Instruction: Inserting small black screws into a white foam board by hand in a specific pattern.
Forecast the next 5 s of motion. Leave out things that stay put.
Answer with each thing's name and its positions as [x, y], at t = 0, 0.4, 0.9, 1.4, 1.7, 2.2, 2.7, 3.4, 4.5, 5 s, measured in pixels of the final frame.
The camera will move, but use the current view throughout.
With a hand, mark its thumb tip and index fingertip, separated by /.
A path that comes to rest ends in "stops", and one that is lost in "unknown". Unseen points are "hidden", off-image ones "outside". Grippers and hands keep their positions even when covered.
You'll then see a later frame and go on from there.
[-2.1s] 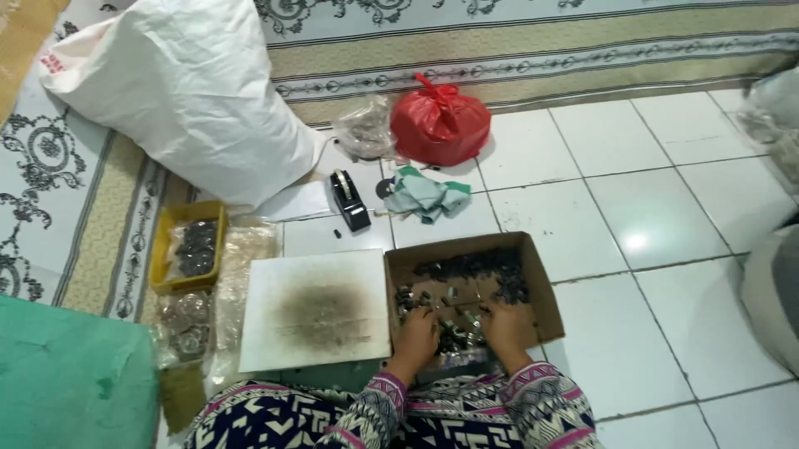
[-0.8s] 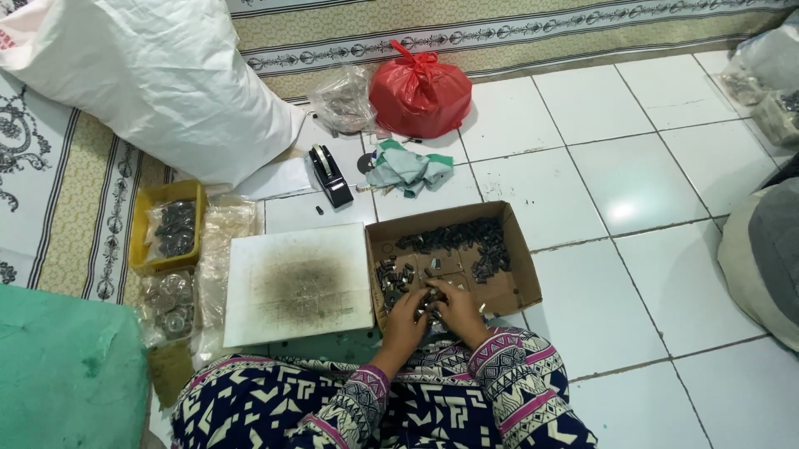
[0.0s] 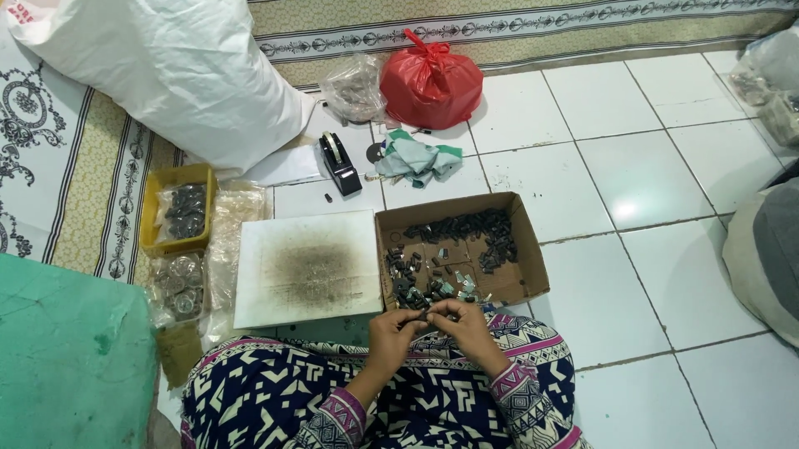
small black piece: [423, 317] [428, 321] [427, 317] [414, 322] [393, 333] [314, 302] [286, 266] hidden [293, 276] [293, 276]
left hand: [422, 323]/[424, 313] [426, 329]/[428, 320] [421, 329]/[423, 320] [413, 334]/[414, 327] [394, 345]/[394, 336] [315, 313]/[310, 295] [288, 293]/[264, 258] [313, 302]/[310, 269] [417, 299]/[418, 286] [433, 297]/[423, 286]
right hand: [431, 319]/[426, 317] [436, 322]/[432, 321] [438, 317]/[433, 314] [423, 326]/[422, 325] [399, 336]/[396, 334] [313, 306]/[317, 301] [289, 270]/[291, 264] [427, 259]/[421, 246] [441, 287]/[433, 282] [436, 285]/[438, 276]

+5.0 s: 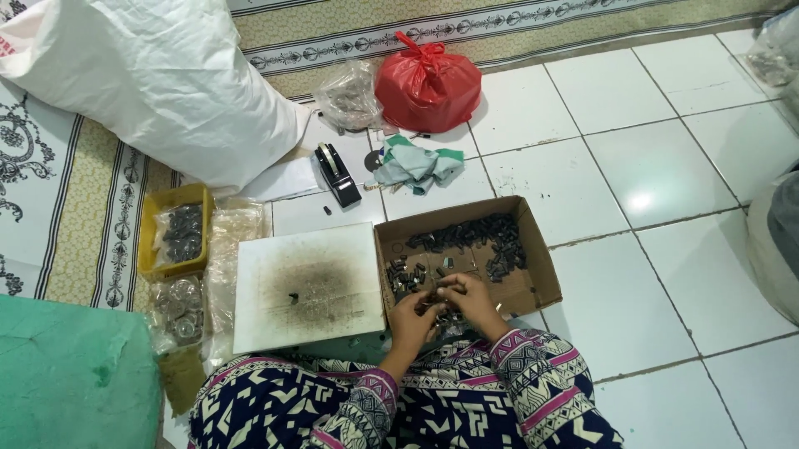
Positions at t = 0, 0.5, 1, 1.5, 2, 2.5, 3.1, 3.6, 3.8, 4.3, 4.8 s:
small black piece: [433, 297] [417, 318] [406, 328] [389, 338] [342, 306] [301, 275] [287, 277] [293, 279] stops
left hand: [436, 306]/[426, 294] [412, 329]/[412, 317] [400, 343]/[403, 331] [386, 350]/[388, 338] [332, 318]/[329, 308] [280, 294]/[267, 273] [283, 299]/[265, 265] [300, 294]/[300, 274] [362, 290]/[364, 278] [433, 304]/[438, 295] [435, 291]/[428, 283]
right hand: [439, 292]/[441, 283] [423, 320]/[420, 319] [416, 328]/[412, 328] [395, 339]/[391, 336] [342, 313]/[343, 299] [300, 278]/[301, 273] [292, 278]/[288, 272] [402, 254]/[397, 244] [459, 278]/[456, 268] [454, 293]/[454, 297] [439, 290]/[438, 282]

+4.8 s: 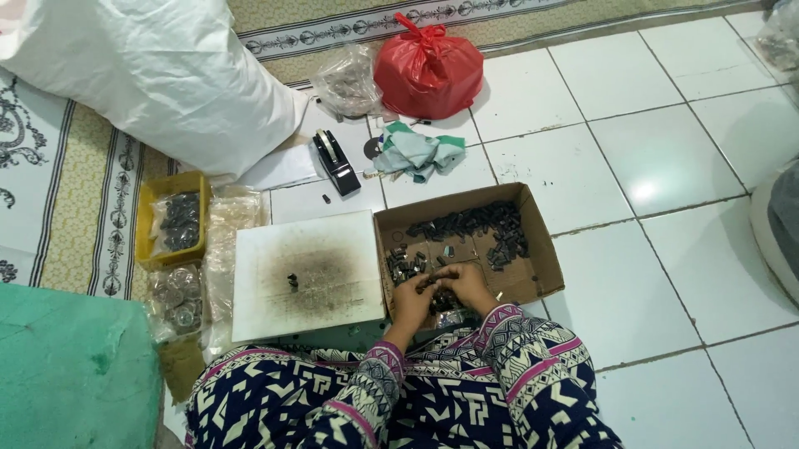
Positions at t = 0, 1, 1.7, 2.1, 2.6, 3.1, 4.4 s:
small black piece: [434, 283] [398, 324] [387, 325] [377, 323] [325, 284] [281, 255] [294, 265]
left hand: [434, 285]/[427, 277] [398, 335]/[396, 328] [385, 337]/[386, 324] [374, 334]/[375, 324] [323, 290]/[320, 283] [258, 266]/[257, 249] [428, 297]/[439, 289]
right hand: [438, 284]/[437, 276] [406, 324]/[404, 322] [394, 326]/[390, 323] [379, 327]/[381, 322] [326, 289]/[329, 280] [287, 253]/[286, 248] [460, 292]/[457, 286]

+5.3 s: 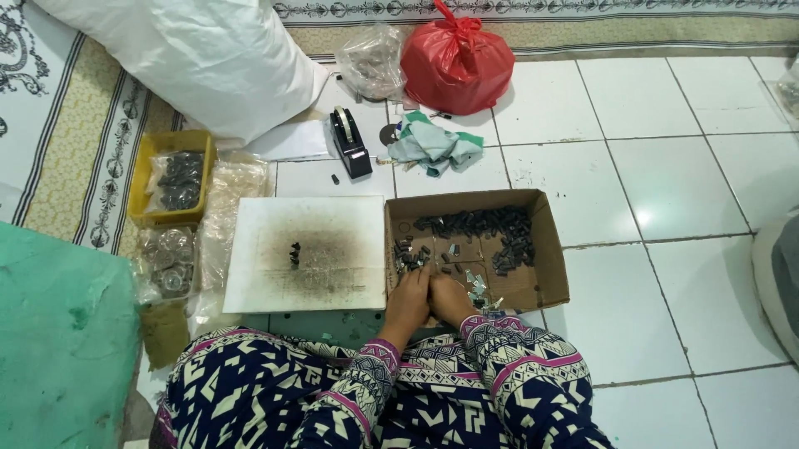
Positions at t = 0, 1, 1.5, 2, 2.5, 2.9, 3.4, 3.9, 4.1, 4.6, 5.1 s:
small black piece: hidden [382, 301] [372, 301] [366, 297] [338, 265] [308, 245] [295, 235] stops
left hand: [421, 291]/[427, 265] [376, 306]/[380, 302] [363, 309]/[366, 300] [357, 304]/[359, 295] [331, 273]/[333, 264] [297, 250]/[298, 241] [281, 242]/[282, 219] [271, 241]/[272, 222] [290, 245]/[287, 227] [425, 298]/[436, 291] [438, 292]/[440, 277]
right hand: [427, 294]/[431, 290] [386, 305]/[388, 298] [377, 304]/[376, 299] [370, 300]/[369, 297] [340, 267]/[338, 259] [314, 247]/[316, 240] [305, 234]/[302, 229] [308, 234]/[303, 224] [360, 233]/[356, 221] [465, 295]/[467, 283] [471, 281]/[472, 285]

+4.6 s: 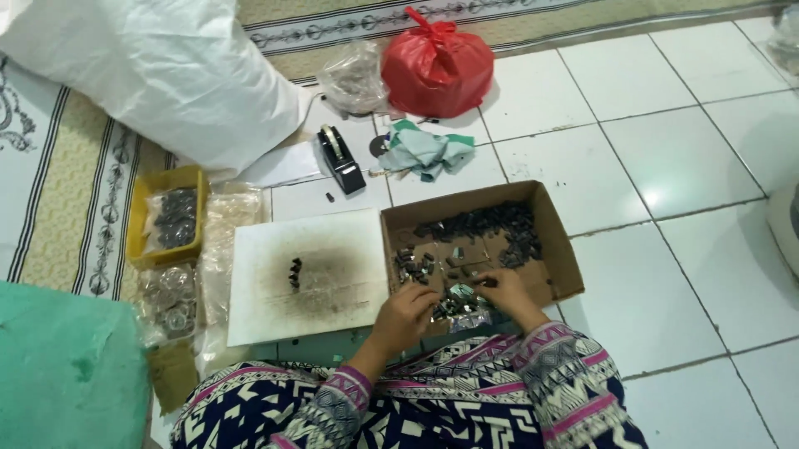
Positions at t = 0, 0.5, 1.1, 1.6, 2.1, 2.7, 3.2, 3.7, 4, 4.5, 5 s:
small black piece: hidden hidden hidden [448, 272] [364, 317] [367, 309] [359, 310] [358, 301] [356, 298] [323, 275] [304, 245]
left hand: [432, 303]/[443, 294] [446, 295]/[447, 280] [450, 274]/[454, 269] [451, 279]/[452, 269] [366, 325]/[368, 314] [358, 313]/[366, 307] [355, 310]/[359, 305] [353, 305]/[356, 300] [351, 302]/[354, 299] [315, 278]/[319, 275] [280, 259]/[275, 242]
right hand: [474, 295]/[474, 283] [478, 280]/[479, 284] [474, 275]/[474, 281] [467, 266]/[469, 263] [425, 289]/[424, 282] [367, 316]/[369, 309] [357, 316]/[354, 311] [362, 308]/[360, 300] [355, 307]/[353, 300] [320, 281]/[323, 273] [306, 244]/[305, 239]

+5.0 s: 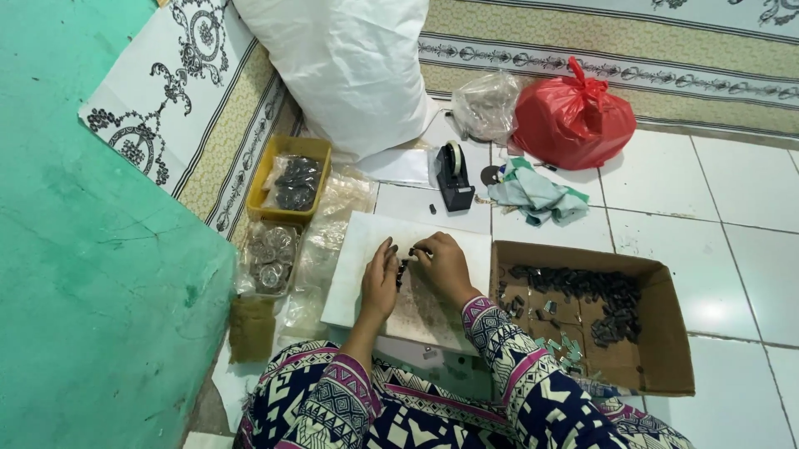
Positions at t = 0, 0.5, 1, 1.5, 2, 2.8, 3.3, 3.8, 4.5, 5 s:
small black piece: hidden hidden hidden hidden hidden hidden [516, 321] [459, 358] [471, 348] [476, 347]
left hand: [393, 258]/[390, 240] [394, 257]/[391, 238] [400, 261]/[396, 243] [529, 343]/[532, 341] [518, 348]/[516, 338] [531, 347]/[526, 333] [514, 345]/[513, 334] [456, 363]/[457, 359] [467, 353]/[468, 349] [468, 353]/[469, 347]
right hand: [419, 252]/[418, 247] [415, 257]/[411, 251] [495, 274]/[493, 265] [554, 350]/[552, 342] [567, 335]/[569, 336] [553, 320]/[559, 305] [527, 330]/[532, 315] [472, 362]/[473, 348] [495, 346]/[492, 341] [484, 348]/[481, 344]

